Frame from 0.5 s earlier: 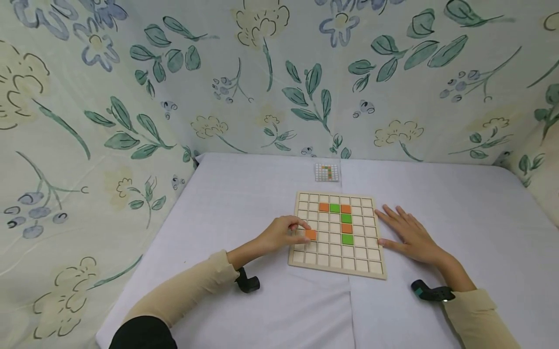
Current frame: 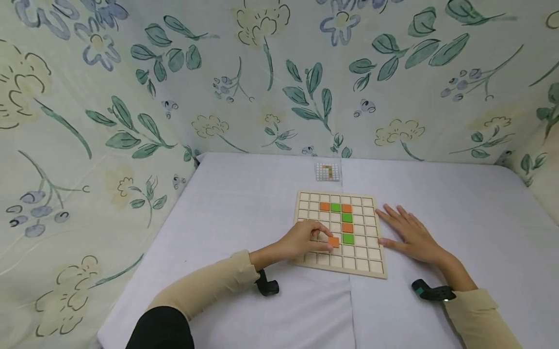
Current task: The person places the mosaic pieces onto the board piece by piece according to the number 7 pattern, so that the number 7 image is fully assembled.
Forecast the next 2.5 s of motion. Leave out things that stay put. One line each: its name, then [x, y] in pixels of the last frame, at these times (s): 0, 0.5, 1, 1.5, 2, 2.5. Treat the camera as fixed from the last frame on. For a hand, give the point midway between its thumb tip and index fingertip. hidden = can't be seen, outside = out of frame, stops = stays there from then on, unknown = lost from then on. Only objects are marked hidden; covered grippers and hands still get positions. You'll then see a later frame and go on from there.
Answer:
orange square mosaic tile: [334, 242] [344, 246] [349, 248] [349, 250] [349, 251] hidden
left hand: [338, 245] [349, 249] [353, 251] stops

